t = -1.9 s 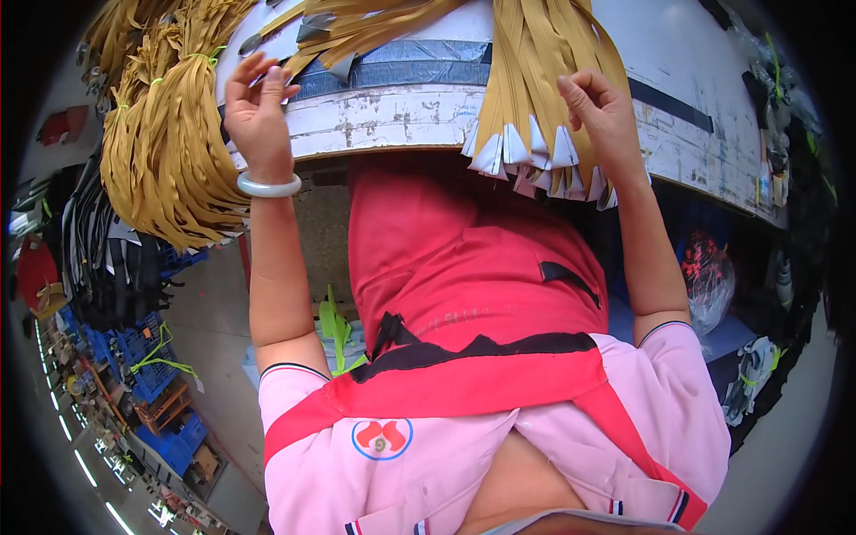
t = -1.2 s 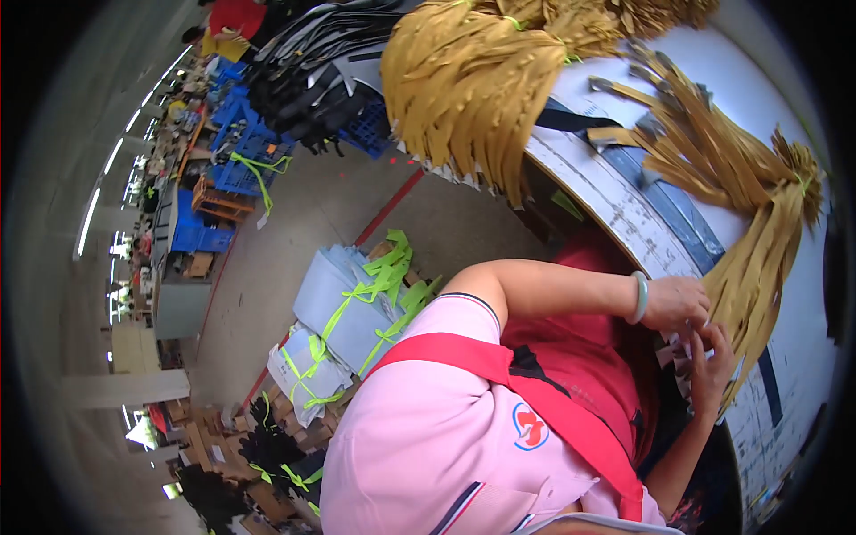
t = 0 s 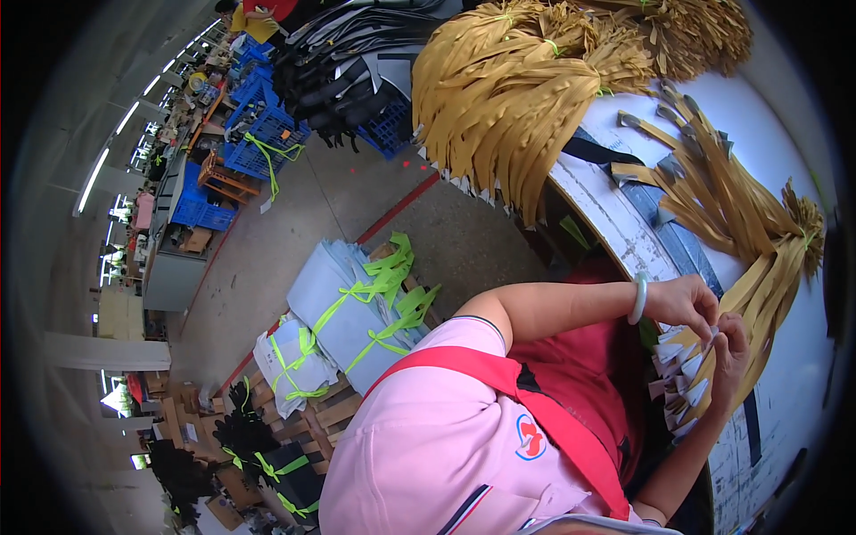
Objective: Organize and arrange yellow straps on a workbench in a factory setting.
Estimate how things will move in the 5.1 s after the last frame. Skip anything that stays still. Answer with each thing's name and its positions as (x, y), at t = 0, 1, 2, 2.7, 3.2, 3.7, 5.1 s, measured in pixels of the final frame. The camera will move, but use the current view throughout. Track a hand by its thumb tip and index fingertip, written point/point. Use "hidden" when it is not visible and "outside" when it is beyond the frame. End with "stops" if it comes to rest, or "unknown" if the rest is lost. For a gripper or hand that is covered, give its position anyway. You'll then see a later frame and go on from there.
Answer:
yellow strap with grey tip: (752, 284) (749, 274) (737, 284) (737, 290) (732, 285) hidden hidden
yellow strap with grey tip: hidden hidden hidden hidden hidden (711, 311) (744, 290)
left hand: (704, 340)/(708, 334) (707, 309)/(706, 302) (696, 317)/(701, 314) (691, 307)/(701, 293) (690, 285)/(688, 284) (651, 328)/(659, 322) (688, 337)/(694, 327)
right hand: (714, 334)/(718, 334) (729, 308)/(726, 304) (703, 324)/(705, 321) (706, 316)/(705, 317) (723, 324)/(713, 332) (693, 343)/(694, 344) (697, 336)/(698, 337)

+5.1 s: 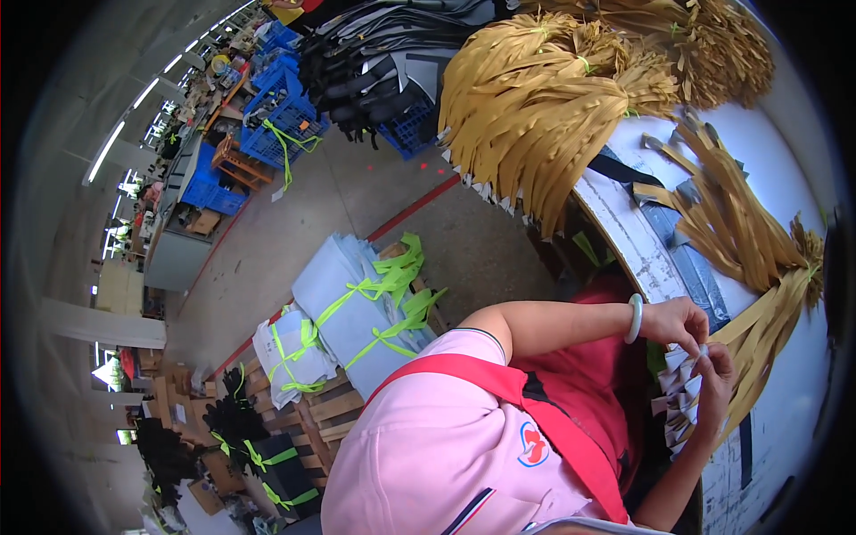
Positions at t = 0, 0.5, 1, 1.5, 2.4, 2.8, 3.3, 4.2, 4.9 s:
yellow strap with grey tip: hidden hidden hidden hidden hidden hidden (727, 370) (739, 344) (741, 335)
left hand: (693, 356)/(700, 347) (693, 356)/(698, 347) (702, 329)/(701, 327) (698, 336)/(702, 336) (668, 282)/(673, 281) (666, 362)/(671, 364) (656, 388)/(660, 389) (697, 368)/(700, 365) (702, 354)/(709, 348)
right hand: (701, 355)/(702, 357) (705, 350)/(703, 351) (702, 340)/(708, 349) (712, 346)/(713, 339) (724, 374)/(718, 380) (695, 411)/(699, 407) (679, 416)/(688, 413) (699, 378)/(701, 376) (711, 362)/(716, 358)

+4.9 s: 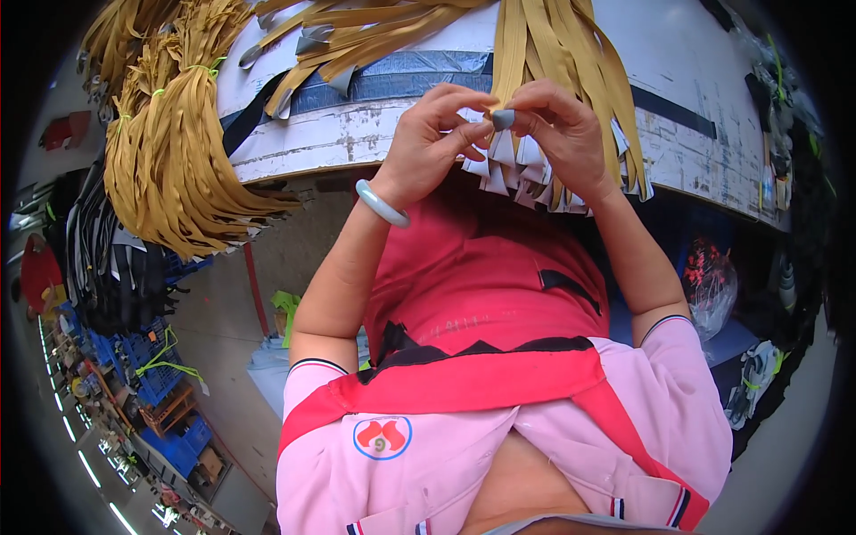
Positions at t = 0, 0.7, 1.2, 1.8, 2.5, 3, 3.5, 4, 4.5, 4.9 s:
yellow strap with grey tip: (510, 56) (364, 28) hidden hidden hidden hidden hidden hidden hidden hidden
yellow strap with grey tip: hidden hidden (582, 114) (549, 91) (519, 57) (510, 48) (499, 40) (510, 52) (509, 62) hidden
left hand: (490, 128)/(492, 112) (309, 76)/(313, 70) (450, 139)/(456, 132) (535, 201)/(551, 175) (532, 184)/(532, 169) (525, 160)/(519, 150) (491, 142)/(489, 128) (510, 165)/(498, 166) (510, 180)/(498, 180) (245, 122)/(248, 109)
right hand: (513, 118)/(511, 109) (637, 92)/(632, 104) (600, 204)/(597, 194) (564, 188)/(569, 177) (545, 170)/(548, 156) (534, 151)/(542, 141) (530, 120)/(528, 117) (538, 126)/(548, 139) (539, 145)/(548, 157) (560, 160)/(564, 168)

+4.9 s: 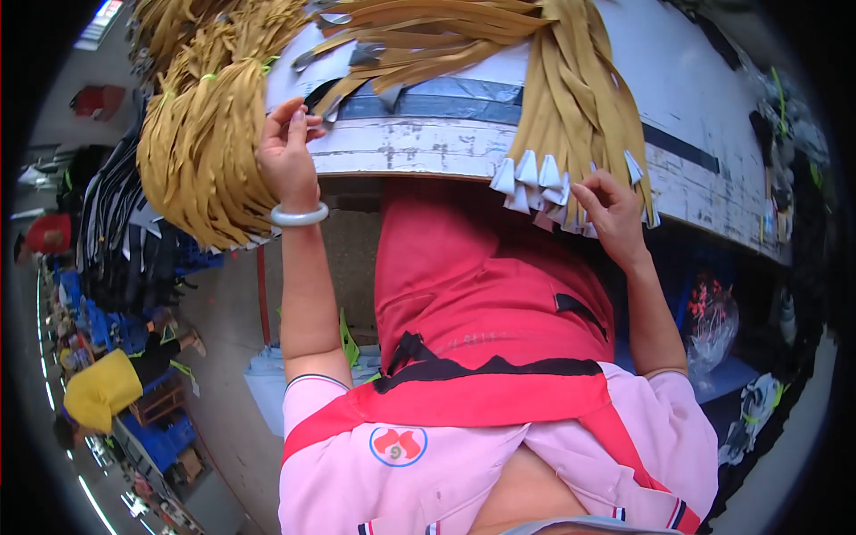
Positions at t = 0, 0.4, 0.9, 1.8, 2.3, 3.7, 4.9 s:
yellow strap with grey tip: hidden hidden (586, 111) (592, 95) (554, 64) (560, 71) hidden
left hand: (299, 110)/(303, 99) (458, 162)/(465, 158) (541, 190)/(549, 187) (546, 204)/(549, 201) (558, 155)/(560, 132) (532, 136)/(535, 125) (494, 162)/(501, 157)
right hand: (581, 185)/(584, 194) (609, 191)/(606, 177) (593, 191)/(596, 185) (601, 189)/(610, 183) (562, 140)/(567, 140) (549, 117)/(550, 119) (627, 201)/(638, 208)

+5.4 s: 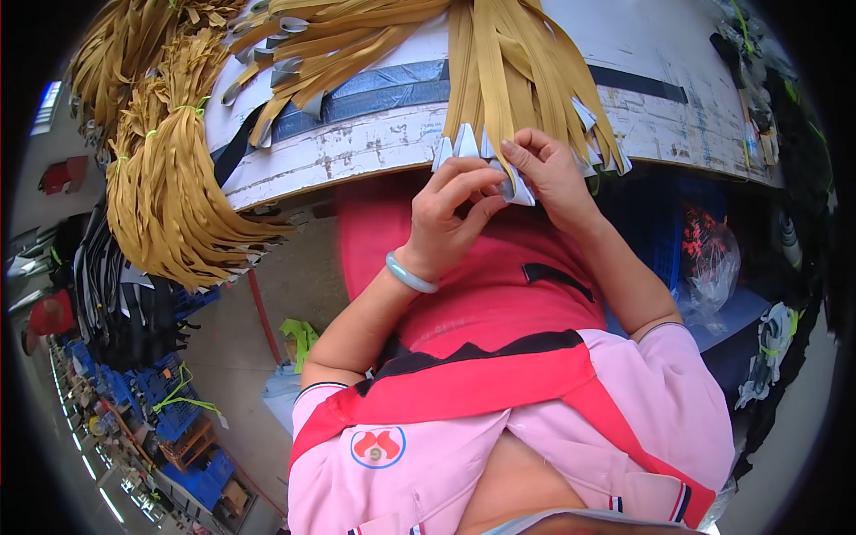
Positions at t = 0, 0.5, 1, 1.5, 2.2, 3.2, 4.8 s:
yellow strap with grey tip: (494, 87) (467, 83) (456, 70) (456, 65) (450, 71) (462, 79) (481, 49)
left hand: (498, 200)/(502, 180) (483, 209)/(484, 204) (463, 188)/(463, 183) (457, 163)/(459, 160) (451, 177)/(454, 169) (449, 167)/(438, 167) (510, 148)/(504, 138)
right hand: (508, 144)/(507, 155) (506, 149)/(506, 146) (473, 190)/(471, 167) (467, 165)/(473, 154) (469, 174)/(470, 165) (455, 154)/(460, 162) (533, 136)/(529, 127)

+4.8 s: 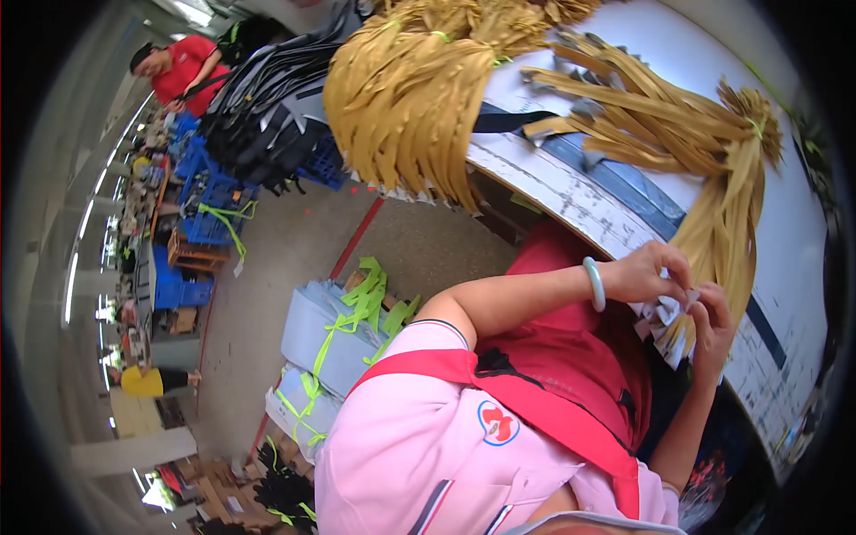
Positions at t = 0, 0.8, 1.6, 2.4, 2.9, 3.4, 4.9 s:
yellow strap with grey tip: (712, 225) (709, 198) (712, 203) (639, 105) hidden hidden hidden
yellow strap with grey tip: hidden hidden hidden hidden (743, 280) (736, 293) (726, 226)
left hand: (679, 302)/(681, 293) (678, 272)/(676, 262) (668, 262)/(666, 259) (576, 93)/(571, 80) (595, 200)/(600, 196) (606, 230)/(612, 229) (681, 324)/(681, 313)
right hand: (693, 305)/(696, 298) (689, 269)/(693, 273) (694, 260)/(690, 265) (718, 282)/(712, 285) (739, 318)/(737, 321) (711, 338)/(714, 340) (710, 286)/(705, 288)

